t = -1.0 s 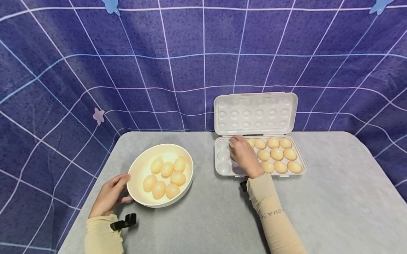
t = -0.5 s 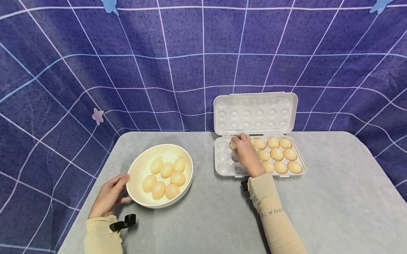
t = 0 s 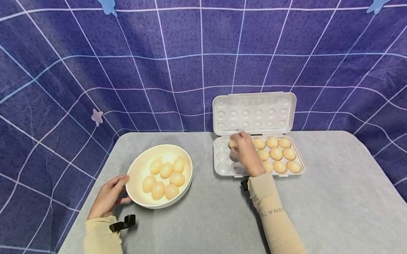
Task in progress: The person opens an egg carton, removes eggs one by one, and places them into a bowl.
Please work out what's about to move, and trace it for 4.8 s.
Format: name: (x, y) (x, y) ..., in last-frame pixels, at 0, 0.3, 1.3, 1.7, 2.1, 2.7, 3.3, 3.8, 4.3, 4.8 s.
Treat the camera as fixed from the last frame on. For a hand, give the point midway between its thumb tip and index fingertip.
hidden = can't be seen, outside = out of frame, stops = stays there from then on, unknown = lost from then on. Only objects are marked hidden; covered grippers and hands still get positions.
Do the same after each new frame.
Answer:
light brown egg: (233, 144) (230, 143) (186, 158) (180, 165) (178, 167) (179, 169) (183, 169) stops
right hand: (227, 143) (223, 143) (180, 160) (175, 166) (175, 169) (175, 166) (179, 166) (200, 156) (214, 149) (224, 146)

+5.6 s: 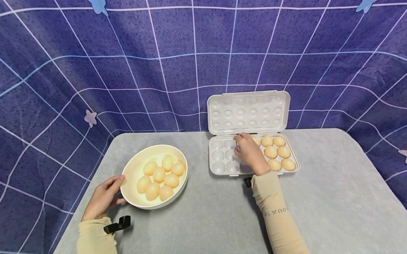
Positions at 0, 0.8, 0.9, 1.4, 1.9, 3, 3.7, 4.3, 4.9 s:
light brown egg: hidden (240, 144) (240, 144) (239, 140) (236, 141) (212, 150) (185, 159) (177, 166) (178, 168)
right hand: (231, 144) (237, 147) (236, 146) (235, 139) (229, 141) (205, 151) (178, 161) (172, 170) (172, 167)

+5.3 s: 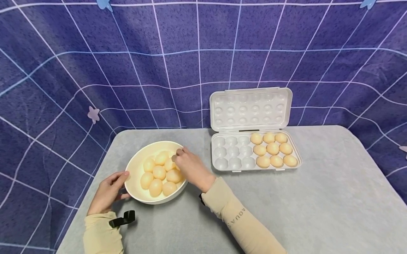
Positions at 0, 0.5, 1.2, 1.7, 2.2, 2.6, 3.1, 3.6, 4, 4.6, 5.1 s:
light brown egg: (259, 150) (259, 150) (259, 150) (259, 150) (259, 150) (259, 150) (258, 150) (258, 147) (255, 145) (245, 143) (232, 145)
right hand: (174, 162) (181, 163) (213, 151) (231, 147) (245, 145) (253, 146) (254, 148) (252, 147) (249, 145) (239, 143) (225, 147)

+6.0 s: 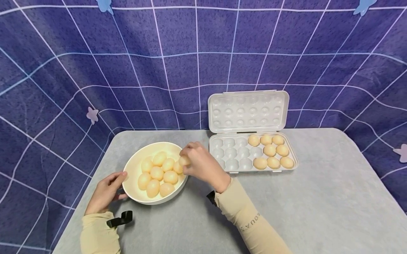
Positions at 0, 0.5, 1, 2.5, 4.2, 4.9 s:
light brown egg: (184, 161) (178, 166) hidden (179, 165) stops
right hand: (180, 162) (175, 168) (174, 163) (209, 141) (248, 142) (247, 141)

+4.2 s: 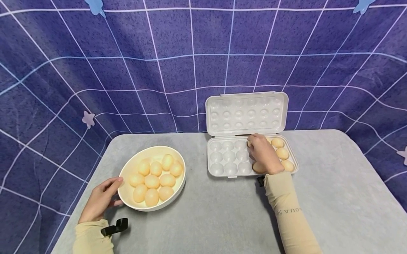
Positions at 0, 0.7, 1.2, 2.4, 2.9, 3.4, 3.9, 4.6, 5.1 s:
light brown egg: (250, 143) (250, 143) (251, 140) (221, 146) (197, 156) (183, 165) (176, 173) (174, 178) (174, 180)
right hand: (247, 145) (246, 143) (244, 140) (213, 148) (190, 157) (176, 166) (168, 173) (168, 179) (168, 179)

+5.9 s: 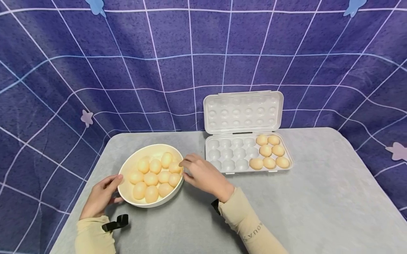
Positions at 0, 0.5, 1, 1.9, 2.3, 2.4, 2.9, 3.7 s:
light brown egg: (256, 164) (256, 164) (256, 164) (256, 164) (254, 163) (254, 163) (254, 162) (248, 155)
right hand: (178, 169) (200, 166) (217, 161) (245, 162) (250, 161) (250, 161) (250, 162) (242, 156)

